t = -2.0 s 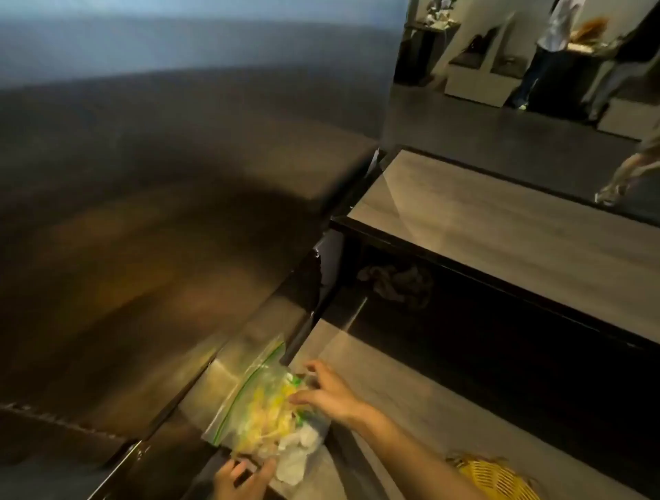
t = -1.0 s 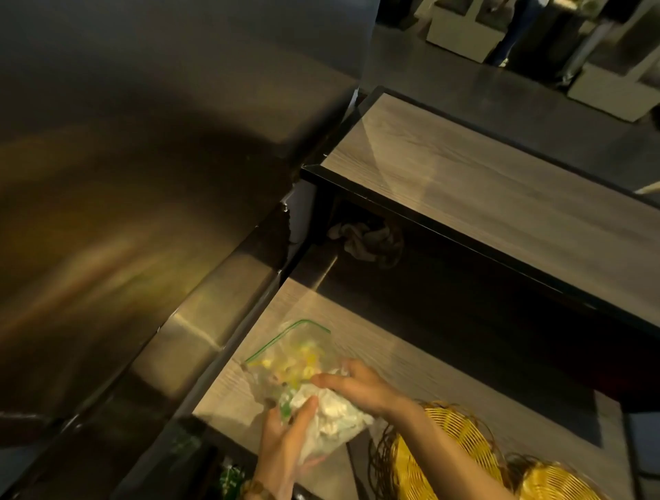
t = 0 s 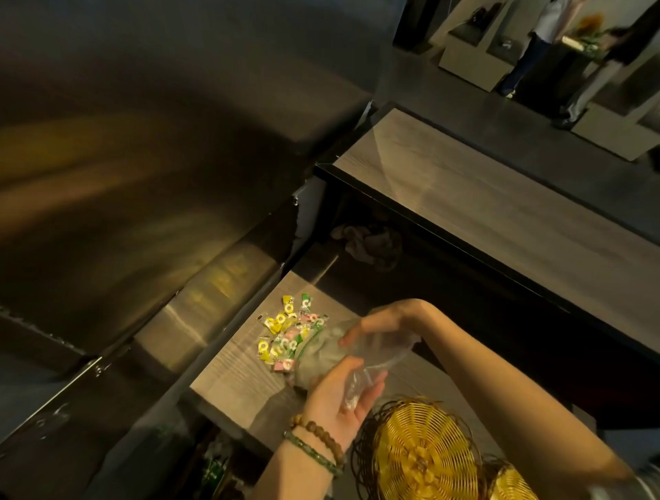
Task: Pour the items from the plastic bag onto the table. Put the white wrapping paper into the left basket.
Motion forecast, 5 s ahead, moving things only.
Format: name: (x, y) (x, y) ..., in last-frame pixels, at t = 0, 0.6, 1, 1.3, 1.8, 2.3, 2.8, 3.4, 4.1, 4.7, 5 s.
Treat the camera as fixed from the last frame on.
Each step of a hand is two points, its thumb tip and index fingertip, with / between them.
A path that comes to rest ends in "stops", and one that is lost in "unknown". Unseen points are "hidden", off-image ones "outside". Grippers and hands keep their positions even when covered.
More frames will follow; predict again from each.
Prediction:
clear plastic zip bag: (351, 357) (381, 335) (408, 319) (462, 328) (483, 345) (484, 333) stops
handful of white wrapping papers: (328, 356) (319, 365) (332, 351) (332, 351) (332, 351) (325, 350) (375, 342) (399, 350) (472, 457) (448, 389) (448, 389)
handful of white wrapping papers: hidden hidden hidden hidden hidden hidden hidden (353, 347) (353, 347) (329, 350) (332, 336)
left hand: (375, 363)/(368, 359) (398, 346)/(378, 346) (376, 356)/(368, 351) (317, 391)/(312, 374) (329, 381)/(323, 374) (318, 369)/(302, 346) (330, 381)/(337, 341) (339, 344)/(338, 337) (406, 459)/(419, 413) (301, 387)/(298, 365) (300, 354)/(304, 336)
right hand: (339, 339)/(357, 344) (374, 294)/(380, 318) (422, 288)/(421, 299) (485, 342)/(472, 348) (450, 333)/(443, 335) (322, 368)/(334, 337) (367, 349)/(366, 346) (399, 351)/(384, 352) (434, 474)/(466, 457) (329, 376)/(337, 345) (325, 362)/(324, 342)

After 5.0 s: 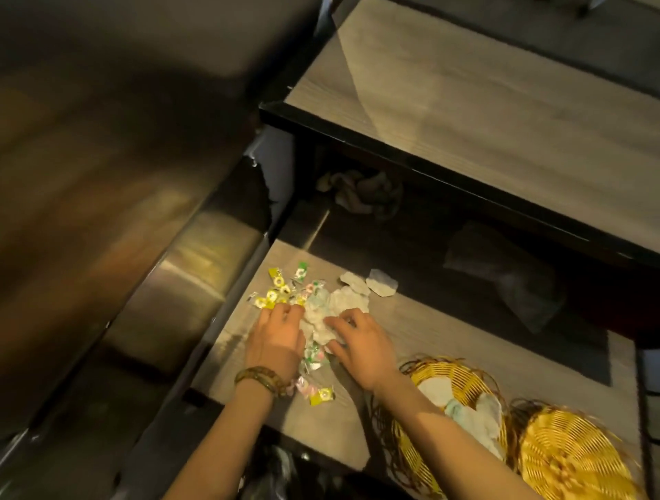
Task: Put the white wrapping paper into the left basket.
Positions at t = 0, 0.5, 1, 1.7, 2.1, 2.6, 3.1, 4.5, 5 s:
handful of white wrapping papers: (330, 314) (363, 307) (341, 310) (372, 308) (471, 357) (485, 424) (493, 415) hidden hidden
handful of white wrapping papers: hidden hidden hidden hidden (339, 317) (339, 317) (339, 317) (352, 324) (354, 327)
left hand: (299, 335)/(301, 315) (325, 317)/(328, 288) (309, 322)/(321, 300) (306, 306)/(311, 309) (406, 345)/(409, 340) (438, 438)/(446, 397) (450, 416)/(459, 406) (316, 299)/(324, 289) (325, 293)/(327, 286)
right hand: (329, 339)/(325, 317) (400, 295)/(389, 292) (342, 313)/(347, 290) (381, 301)/(372, 305) (471, 356)/(466, 353) (493, 415)/(482, 414) (494, 392)/(485, 398) (386, 296)/(387, 289) (362, 318)/(368, 307)

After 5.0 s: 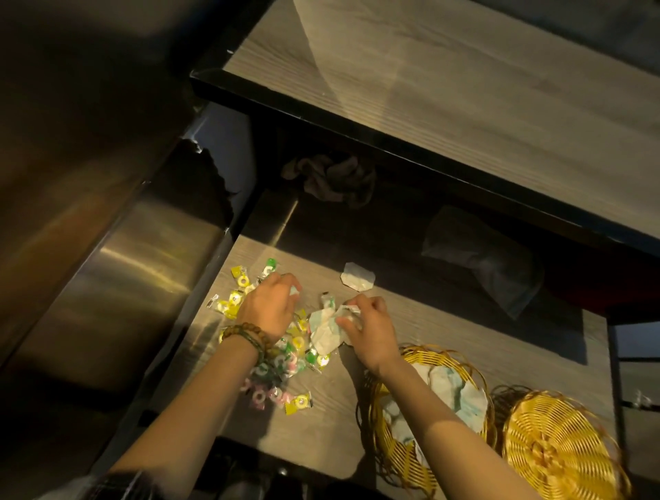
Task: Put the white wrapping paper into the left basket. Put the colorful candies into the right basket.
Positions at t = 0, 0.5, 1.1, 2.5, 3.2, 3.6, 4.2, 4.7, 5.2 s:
handful of white wrapping papers: (330, 326) (343, 324) (309, 292) (445, 405) hidden hidden hidden hidden hidden
bunch of colorful candies: (276, 350) (276, 350) (276, 350) (276, 350) (276, 350) (265, 329) (287, 330) (325, 339) (556, 453)
left hand: (296, 292)/(298, 284) (330, 317)/(327, 303) (298, 293)/(306, 283) (423, 392)/(426, 359) (272, 437)/(203, 369) (266, 394)/(220, 330) (278, 357)/(290, 320) (319, 374)/(331, 338) (551, 467)/(581, 452)
right hand: (338, 316)/(344, 303) (370, 308)/(368, 285) (351, 279)/(364, 279) (431, 465)/(444, 444) (310, 380)/(329, 324) (279, 339)/(313, 291) (283, 356)/(290, 319) (330, 352)/(327, 326) (550, 468)/(567, 442)

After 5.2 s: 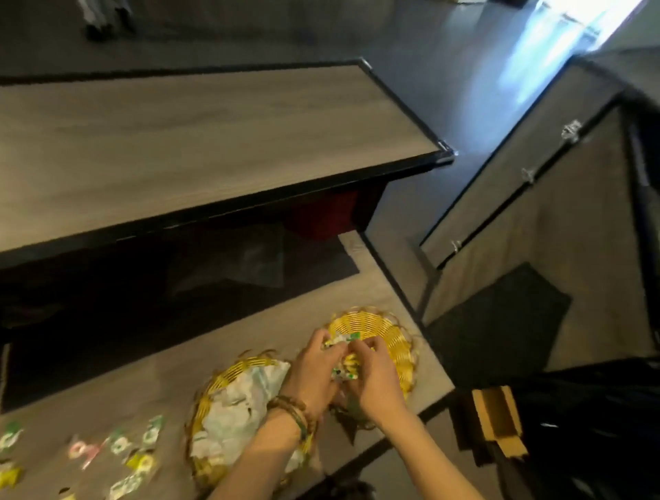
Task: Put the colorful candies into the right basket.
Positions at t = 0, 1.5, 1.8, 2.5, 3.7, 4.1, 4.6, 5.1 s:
small bunch of colorful candies: (108, 459) (108, 459) (108, 459) (120, 473) (133, 474) (134, 474) (163, 444) (364, 352)

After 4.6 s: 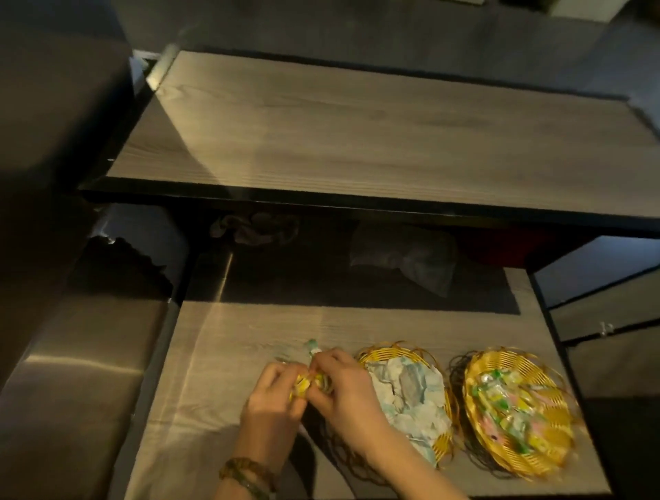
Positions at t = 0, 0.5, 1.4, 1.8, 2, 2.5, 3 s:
small bunch of colorful candies: (307, 383) (514, 398) hidden hidden hidden hidden hidden
green wrapped candy: (311, 346) (311, 346) (311, 346) (300, 318) (283, 359) (315, 390) hidden
green wrapped candy: hidden hidden (275, 437) (275, 437) (272, 428) (290, 391) hidden
left hand: (310, 395)/(315, 374) (521, 414)/(530, 390) (360, 384)/(360, 381) (282, 445)/(258, 414) (274, 421)/(264, 403) (301, 414)/(292, 385) (476, 436)/(494, 436)
right hand: (304, 387)/(307, 377) (531, 415)/(537, 390) (407, 375)/(401, 348) (291, 344)/(289, 319) (282, 365)/(275, 354) (299, 399)/(292, 400) (524, 406)/(519, 389)

